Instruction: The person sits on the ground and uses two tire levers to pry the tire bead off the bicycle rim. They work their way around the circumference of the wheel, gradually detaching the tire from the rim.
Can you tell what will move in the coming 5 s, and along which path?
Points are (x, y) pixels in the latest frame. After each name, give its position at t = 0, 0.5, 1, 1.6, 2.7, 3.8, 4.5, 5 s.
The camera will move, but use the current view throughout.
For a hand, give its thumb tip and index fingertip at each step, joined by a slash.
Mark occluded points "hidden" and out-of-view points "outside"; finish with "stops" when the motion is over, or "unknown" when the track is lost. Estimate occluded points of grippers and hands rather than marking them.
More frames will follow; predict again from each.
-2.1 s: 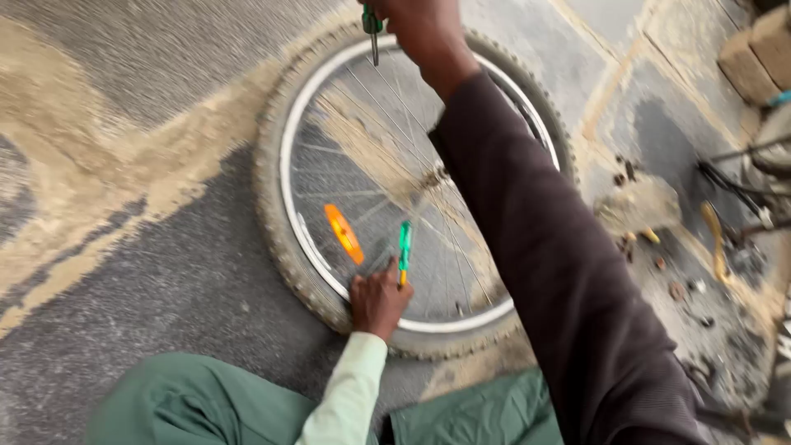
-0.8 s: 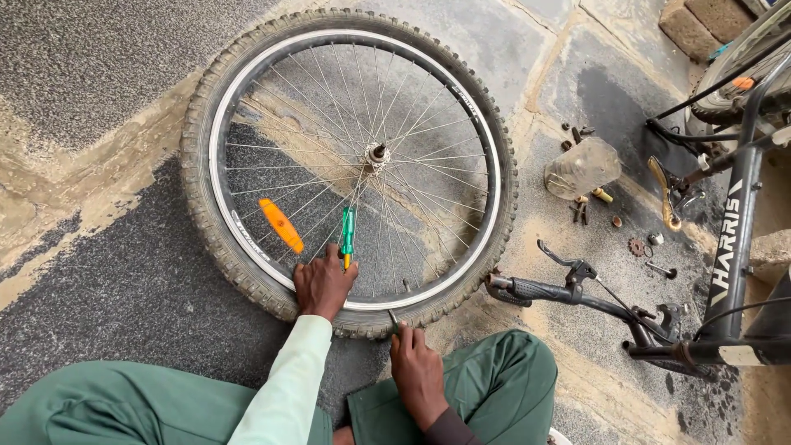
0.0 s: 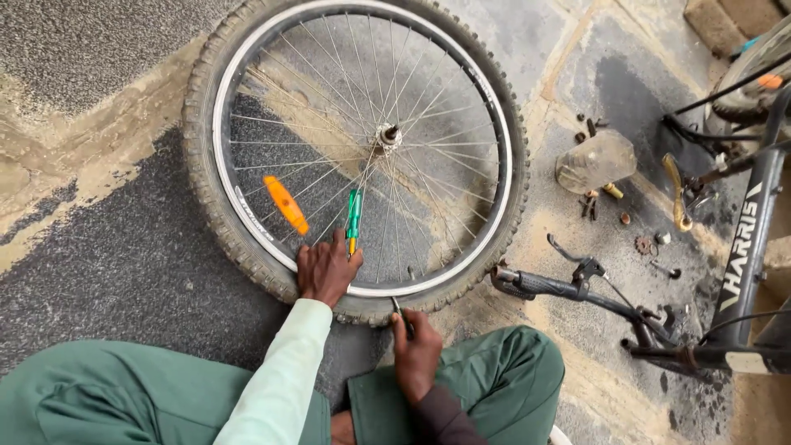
bright green screwdriver with yellow collar: (352, 237) (352, 239) (347, 237) (335, 229) (340, 233) (341, 232) (349, 233) (335, 233)
dark green screwdriver: (404, 320) (407, 289) (399, 271) (423, 347) (410, 312) stops
left hand: (359, 252)/(339, 242) (359, 254)/(339, 237) (358, 249)/(335, 236) (347, 245)/(327, 227) (348, 270)/(323, 223) (336, 266)/(321, 221) (346, 258)/(320, 221) (342, 247)/(325, 235)
right hand: (397, 316)/(405, 312) (393, 284)/(410, 293) (379, 226)/(401, 244) (433, 329)/(432, 327) (404, 320)/(414, 306) (400, 313)/(409, 306) (401, 307)/(413, 310) (402, 321)/(411, 314)

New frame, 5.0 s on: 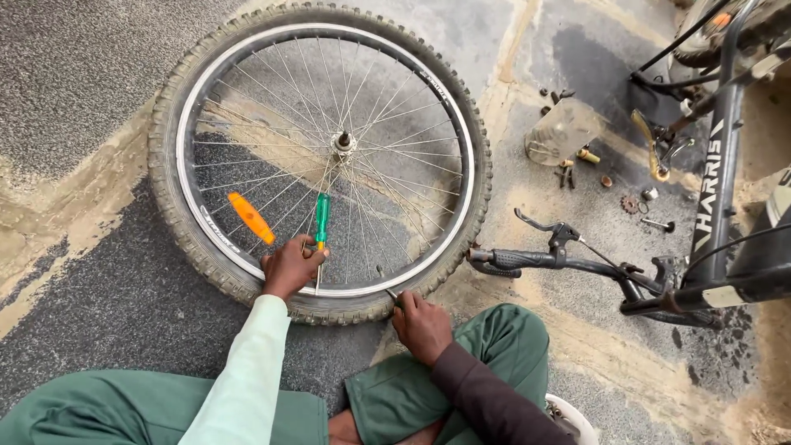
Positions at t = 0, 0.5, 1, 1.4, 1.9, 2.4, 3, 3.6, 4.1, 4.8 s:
bright green screwdriver with yellow collar: (321, 240) (313, 240) (312, 241) (309, 244) (309, 244) (309, 244) (303, 244) (310, 257) (317, 261) (320, 255)
dark green screwdriver: (398, 302) (399, 303) (398, 303) (397, 303) (399, 303) (417, 312) (346, 331) (336, 312) (325, 313) (352, 275)
left hand: (328, 251)/(313, 243) (318, 248)/(305, 240) (321, 254)/(309, 252) (387, 298)/(379, 259) (370, 304)/(383, 276) (363, 308)/(385, 284) (304, 259)/(302, 267) (321, 302)/(292, 259) (322, 302)/(307, 273) (338, 305)/(314, 277)
right hand: (395, 312)/(403, 304) (395, 312)/(402, 304) (395, 313)/(403, 308) (394, 310)/(404, 298) (391, 303)/(398, 300) (407, 317)/(421, 310) (341, 331)/(345, 317) (331, 318)/(343, 310) (320, 312)/(330, 312) (352, 220)/(356, 224)

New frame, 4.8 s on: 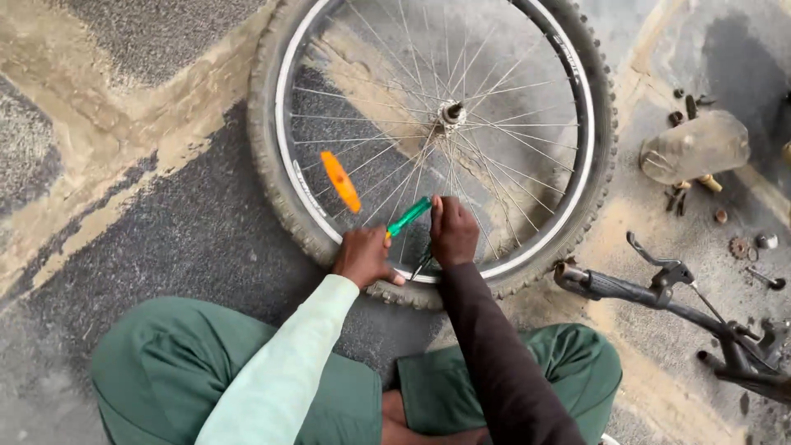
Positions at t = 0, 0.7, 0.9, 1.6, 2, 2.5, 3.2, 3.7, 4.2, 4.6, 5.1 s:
bicycle wheel with knobby tire and orange reflector: (433, 129) (425, 139) (419, 139) (421, 135) (426, 138) (421, 129) (422, 132) (421, 135) (420, 126) (430, 125) (427, 127)
bright green screwdriver with yellow collar: (394, 229) (399, 240) (401, 238) (402, 235) (404, 236) (399, 227) (410, 251) (412, 255) (410, 249) (406, 248) (401, 234)
dark green screwdriver: (425, 257) (433, 303) (420, 303) (424, 282) (433, 270) (426, 267) (425, 297) (426, 299) (435, 273) (424, 254) (414, 249)
left hand: (404, 283)/(385, 250) (398, 291)/(385, 258) (396, 288)/(387, 258) (398, 288)/(390, 249) (400, 288)/(389, 251) (405, 284)/(390, 249) (403, 286)/(391, 254) (405, 286)/(393, 255) (410, 284)/(394, 256) (408, 288)/(391, 252) (433, 267)/(396, 256)
right hand: (437, 200)/(440, 204) (424, 300)/(433, 300) (413, 301)/(425, 311) (410, 258)/(434, 274) (411, 219)/(434, 237) (416, 242)/(425, 235) (426, 316)/(428, 302) (430, 308)/(431, 294) (430, 279)/(446, 277) (401, 234)/(415, 228) (406, 217)/(410, 210)

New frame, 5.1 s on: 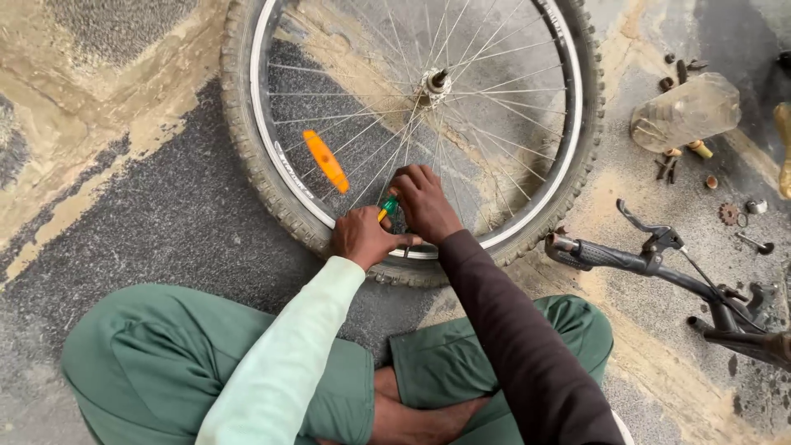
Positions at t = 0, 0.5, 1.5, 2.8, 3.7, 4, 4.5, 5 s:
bright green screwdriver with yellow collar: (387, 209) (402, 193) (463, 273) (430, 297) stops
dark green screwdriver: (400, 226) (398, 220) (406, 222) (415, 274) (427, 252) (422, 243) (435, 283) (435, 290)
left hand: (419, 244)/(382, 233) (415, 237)/(384, 233) (393, 238)/(383, 237) (390, 276)/(396, 241) (391, 274)/(394, 238) (396, 269)/(399, 236) (398, 272)/(400, 241) (400, 269)/(399, 234)
right hand: (392, 193)/(396, 185) (415, 187)/(405, 173) (447, 287)/(464, 292) (413, 287)/(421, 273) (401, 210)/(425, 227) (388, 187)/(407, 200) (446, 299)/(434, 283) (429, 299)/(440, 276)

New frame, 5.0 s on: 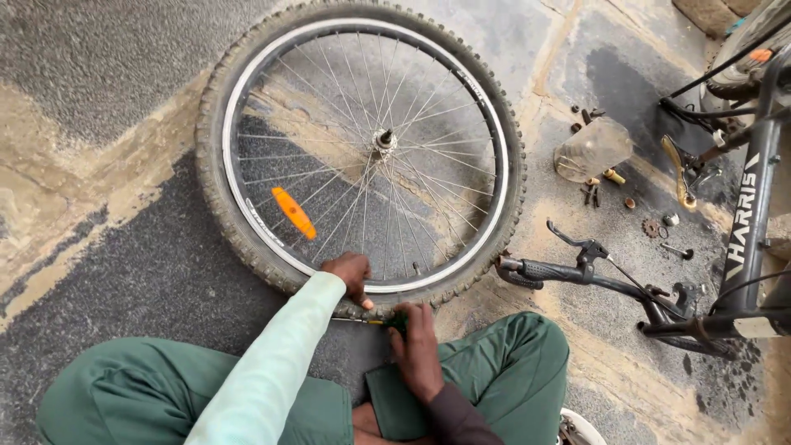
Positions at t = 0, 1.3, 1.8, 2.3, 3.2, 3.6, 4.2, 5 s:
bright green screwdriver with yellow collar: (381, 323) (381, 323) (381, 323) (381, 323) (429, 359) (422, 325) (408, 324) (400, 249)
dark green screwdriver: (398, 320) (385, 286) (382, 271) (361, 257) (361, 249) (359, 252) stops
left hand: (367, 309)/(363, 276) (365, 312)/(360, 277) (369, 314)/(362, 278) (380, 274)/(368, 261) (374, 256)/(355, 259) (368, 258)/(349, 268) (367, 259)/(349, 266) (368, 264)/(347, 262)
right hand: (394, 330)/(401, 306) (368, 278)/(384, 275) (363, 258)/(376, 246) (340, 236)/(350, 221) (441, 387)/(449, 368) (425, 351)/(427, 322) (414, 363)/(412, 326) (361, 213)/(388, 214)

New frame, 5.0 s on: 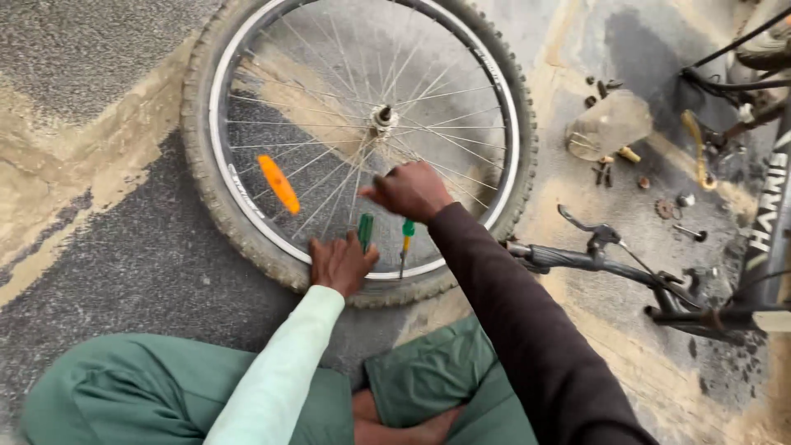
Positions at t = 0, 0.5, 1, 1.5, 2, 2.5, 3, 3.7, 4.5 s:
bright green screwdriver with yellow collar: (408, 236) (450, 264) (443, 302) (430, 304) (444, 236) (460, 254) (432, 311) (416, 312) (454, 251)
dark green screwdriver: (365, 237) (360, 232) (347, 235) (351, 230) (350, 229) (337, 220) (313, 213) (319, 215) (312, 208)
left hand: (373, 246)/(351, 244) (368, 242)/(347, 245) (354, 243)/(334, 247) (355, 240)/(335, 242) (355, 244)/(334, 242) (350, 227)/(323, 225) (330, 223)/(294, 226) (326, 218)/(300, 214) (330, 210)/(302, 226)
right hand: (364, 193)/(393, 193) (452, 256)/(459, 254) (449, 322)/(450, 301) (440, 336)/(438, 302) (422, 186)/(455, 205) (465, 227)/(476, 241) (435, 324)/(437, 312) (420, 340)/(421, 305) (452, 220)/(465, 230)

